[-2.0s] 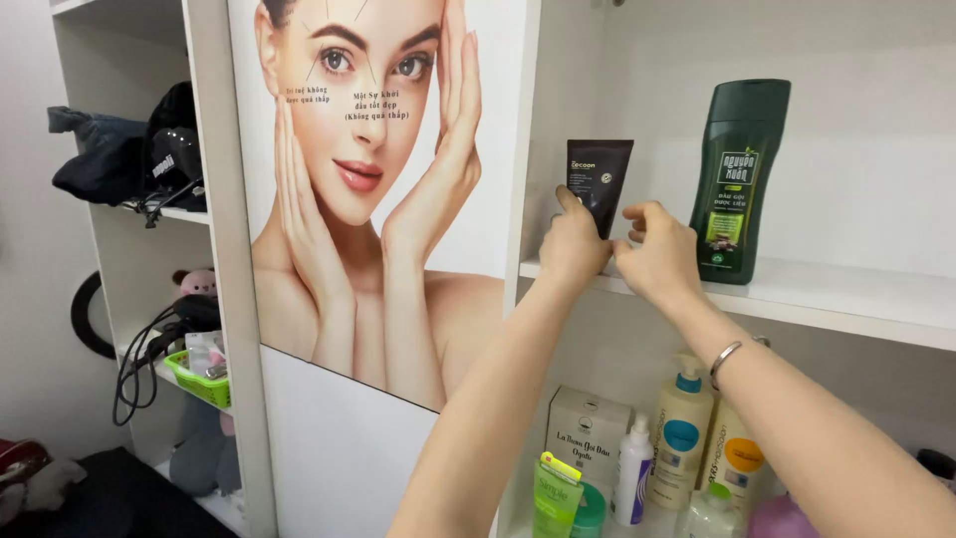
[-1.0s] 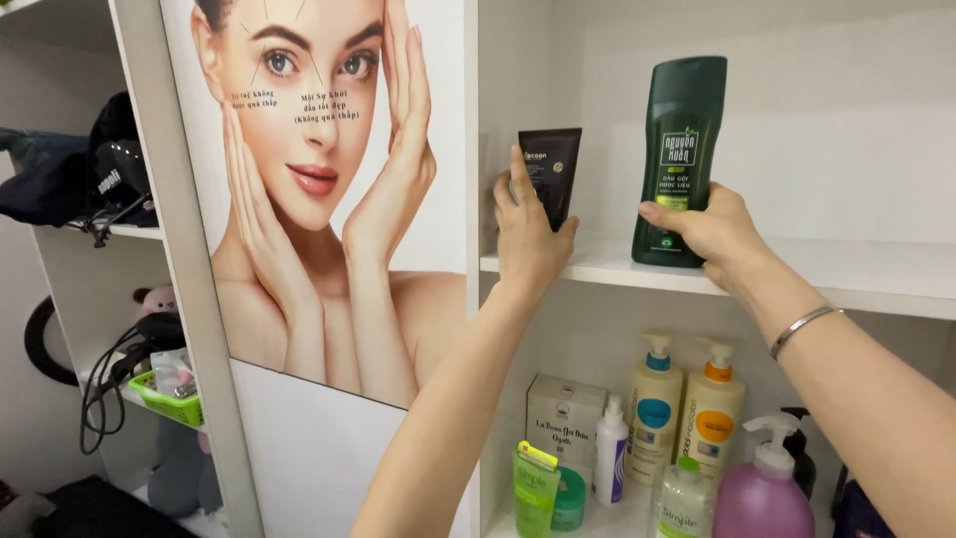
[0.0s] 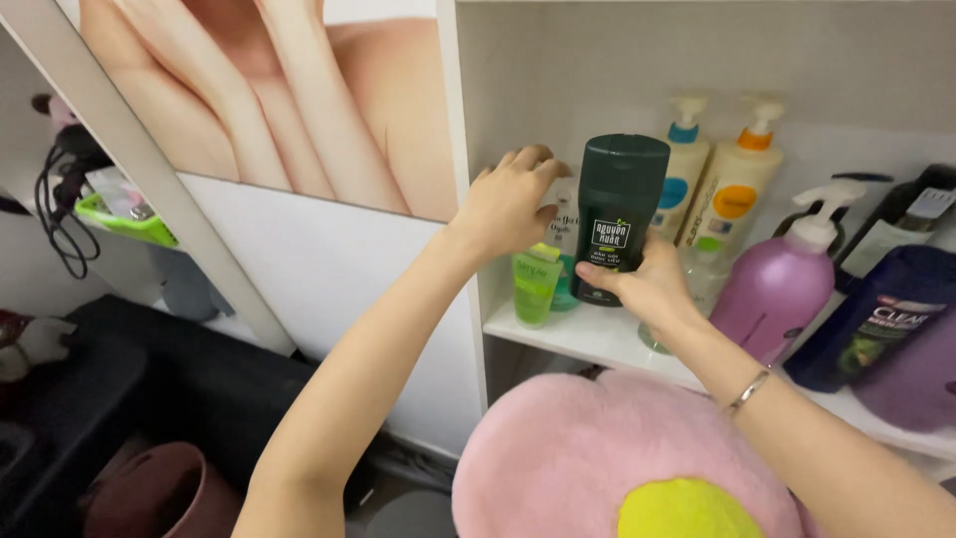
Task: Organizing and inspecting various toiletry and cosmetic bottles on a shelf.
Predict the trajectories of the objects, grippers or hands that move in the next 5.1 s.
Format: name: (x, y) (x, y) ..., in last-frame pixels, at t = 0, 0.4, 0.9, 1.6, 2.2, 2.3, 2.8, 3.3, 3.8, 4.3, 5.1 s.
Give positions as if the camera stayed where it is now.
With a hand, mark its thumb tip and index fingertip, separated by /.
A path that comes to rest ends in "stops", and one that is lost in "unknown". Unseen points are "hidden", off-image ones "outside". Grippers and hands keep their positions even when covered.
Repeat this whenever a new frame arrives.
dark green shampoo bottle: (615, 220) (592, 271) (593, 282) (577, 284) (546, 288) stops
green Simple facial wash tube: (535, 284) (538, 293) (535, 302) (552, 291) (594, 294) (592, 296) (604, 297) (679, 186) outside outside outside
left hand: (549, 211)/(560, 175) (544, 263)/(550, 230) (527, 268)/(547, 267) (547, 251)/(562, 247) (599, 254)/(611, 246) (591, 243)/(603, 230) (559, 252)/(561, 246) (607, 159)/(608, 133) outside outside outside
right hand: (577, 273)/(605, 242) (569, 312)/(596, 287) (578, 322)/(595, 293) (546, 310)/(562, 290) (581, 323)/(598, 291) (584, 326)/(602, 294) (594, 331)/(613, 297) (641, 250)/(652, 192) outside outside outside

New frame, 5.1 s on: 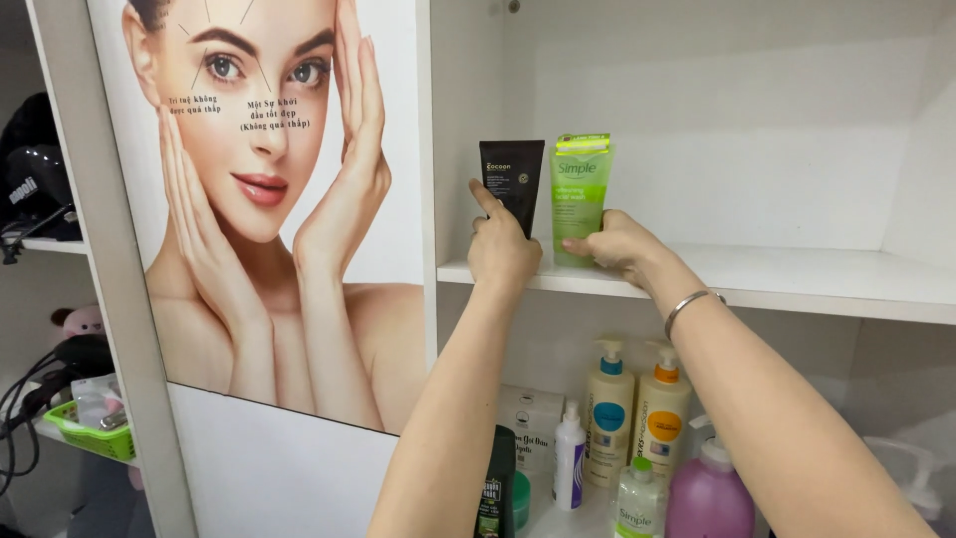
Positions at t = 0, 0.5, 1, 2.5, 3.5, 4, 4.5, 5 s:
green Simple facial wash tube: (580, 199) (579, 206) (583, 204) hidden hidden (605, 198) stops
clear Simple bottle with green cap: (636, 504) (636, 504) (636, 504) (626, 531) (575, 470) (671, 434) (771, 164) (713, 174)
pink pump bottle: (710, 501) (710, 501) (710, 501) (710, 501) (601, 523) (633, 470) stops
black Cocoon tube: (511, 190) (510, 196) (517, 192) hidden hidden (535, 199) stops
left hand: (525, 245)/(470, 187) (520, 251)/(472, 179) (535, 252)/(475, 171) outside/(604, 488) (604, 486)/(541, 413) (720, 457)/(635, 357) (784, 191)/(680, 139) (716, 197)/(660, 172)
right hand: (564, 246)/(583, 226) (562, 261)/(580, 230) (557, 265)/(580, 218) (707, 518)/(780, 467) outside/(621, 507) (664, 515)/(678, 438) (721, 223)/(753, 170) (687, 222)/(706, 179)

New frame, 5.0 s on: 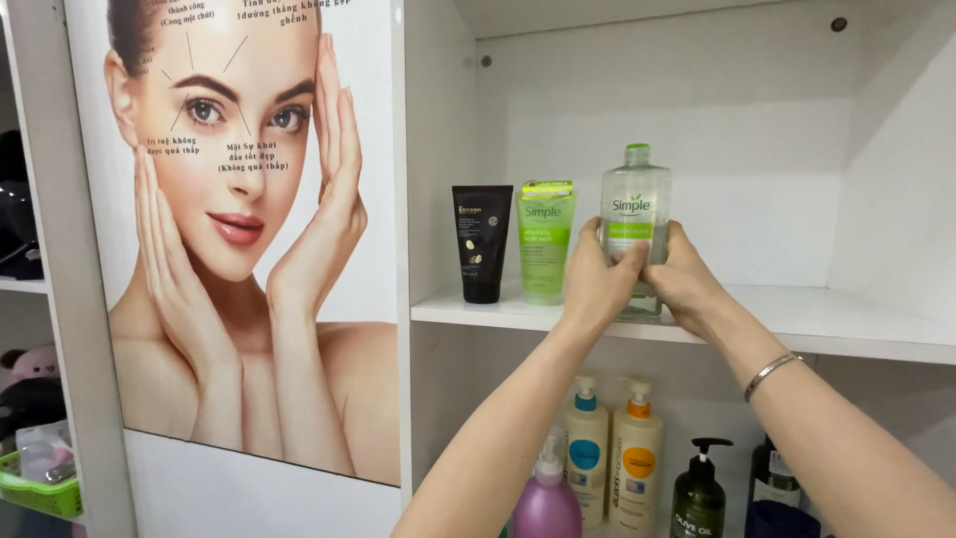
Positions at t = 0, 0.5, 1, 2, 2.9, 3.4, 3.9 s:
navy Clear shampoo bottle: (783, 522) (783, 522) (783, 522) (783, 522) outside outside outside
green olive oil pump bottle: (698, 501) (698, 501) (698, 501) (698, 501) (698, 501) (698, 501) outside
left hand: (647, 248)/(600, 223) (634, 264)/(590, 249) (644, 274)/(597, 262) (639, 276)/(583, 255) outside outside outside
right hand: (625, 269)/(641, 229) (616, 298)/(624, 258) (622, 306)/(633, 262) (641, 299)/(695, 219) outside/(745, 528) (666, 533)/(696, 490) outside/(726, 535)

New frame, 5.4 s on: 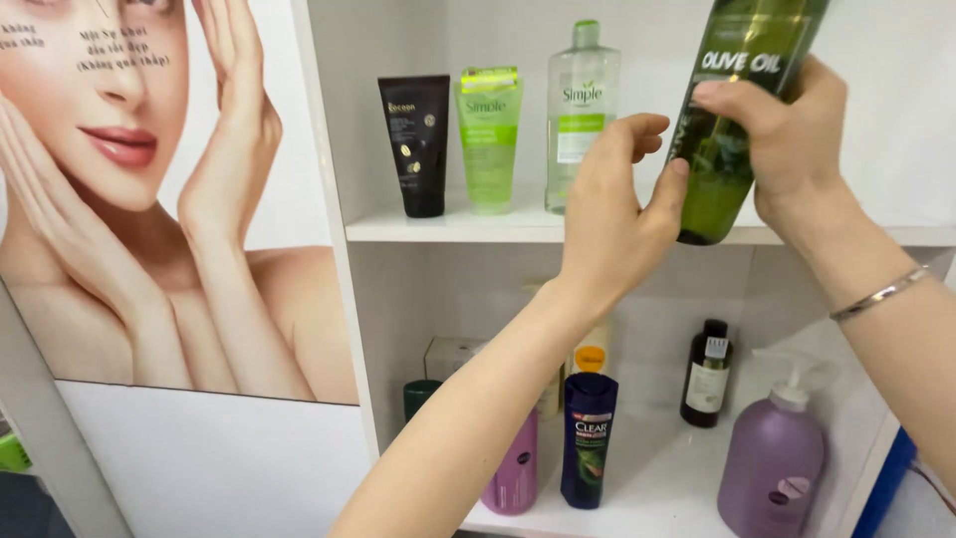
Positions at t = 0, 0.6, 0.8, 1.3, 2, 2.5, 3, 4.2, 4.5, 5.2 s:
green olive oil pump bottle: (735, 97) (687, 82) (679, 75) (680, 75) (672, 78) (670, 115) (671, 106) stops
large purple pump bottle: (771, 466) (771, 466) (771, 466) (771, 466) (771, 466) (771, 466) (771, 466) (701, 462) (670, 452) (673, 457)
left hand: (675, 171)/(657, 121) (669, 153)/(627, 109) (672, 180)/(634, 145) (685, 183)/(630, 160) (671, 183)/(634, 163) (666, 187)/(632, 168) (670, 250)/(662, 233) outside/(650, 470) (682, 525)/(626, 463) (669, 529)/(629, 470)
right hand: (709, 93)/(725, 70) (634, 87)/(697, 78) (623, 108)/(686, 99) (632, 132)/(674, 111) (638, 146)/(671, 120) (667, 139)/(722, 88) (779, 325)/(840, 287) (675, 442)/(721, 408) (636, 484)/(692, 447) (638, 488)/(699, 465)

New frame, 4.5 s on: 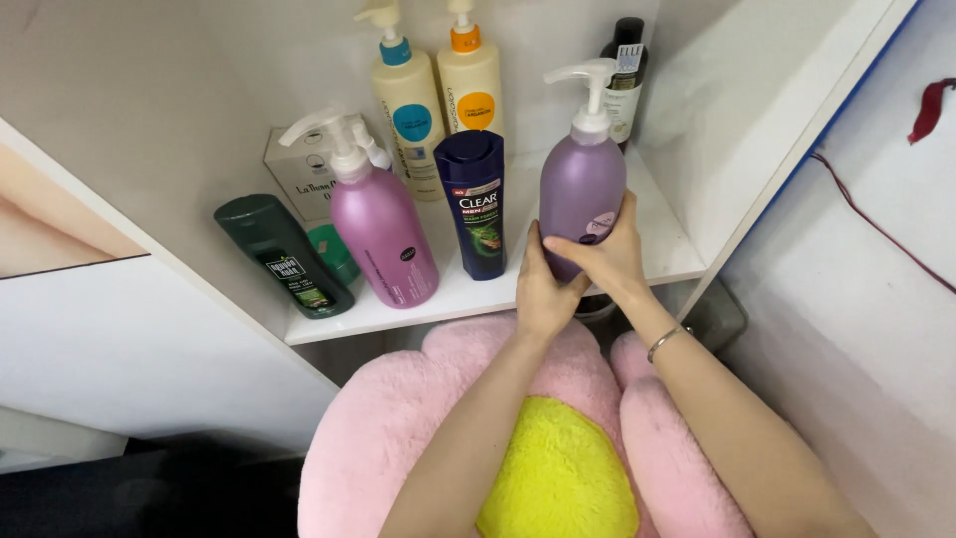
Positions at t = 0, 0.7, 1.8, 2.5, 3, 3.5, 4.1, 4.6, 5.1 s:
large purple pump bottle: (581, 197) (583, 201) (645, 223) hidden hidden hidden hidden hidden hidden
left hand: (595, 272)/(534, 221) (582, 277)/(538, 228) (648, 313)/(591, 217) unknown
right hand: (543, 244)/(607, 185) (546, 247)/(615, 202) (592, 288)/(669, 225) unknown

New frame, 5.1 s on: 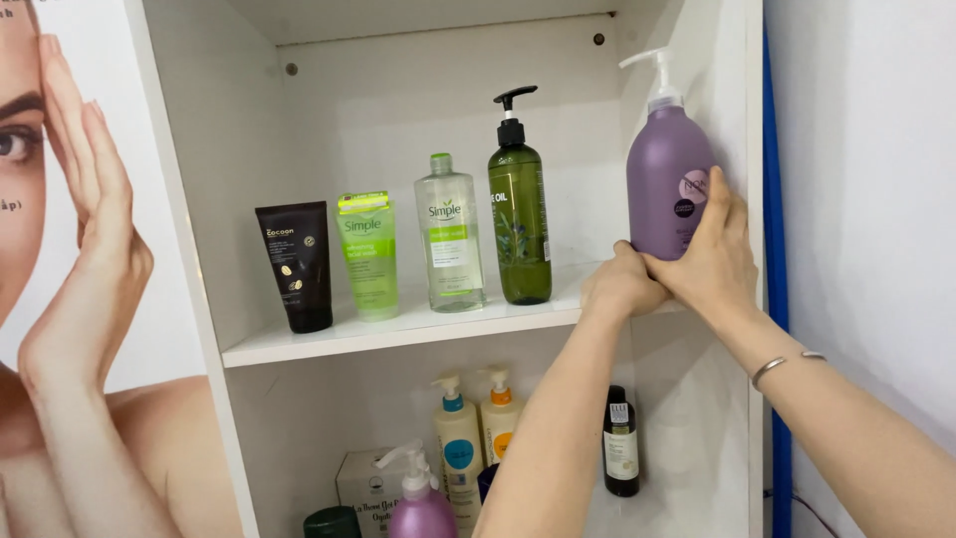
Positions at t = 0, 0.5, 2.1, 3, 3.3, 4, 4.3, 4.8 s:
clear Simple bottle with green cap: (448, 235) (448, 235) (465, 298) (610, 498) outside outside stops
green olive oil pump bottle: (520, 220) (520, 220) (521, 273) (698, 500) outside outside stops
large purple pump bottle: (672, 187) (670, 191) (635, 275) hidden hidden hidden hidden hidden
left hand: (658, 295)/(623, 260) (663, 289)/(626, 275) (463, 243)/(452, 242) outside/(545, 468) outside/(570, 533) outside outside outside
right hand: (641, 256)/(716, 166) (634, 254)/(717, 173) (497, 263)/(517, 252) outside/(677, 497) outside outside outside outside

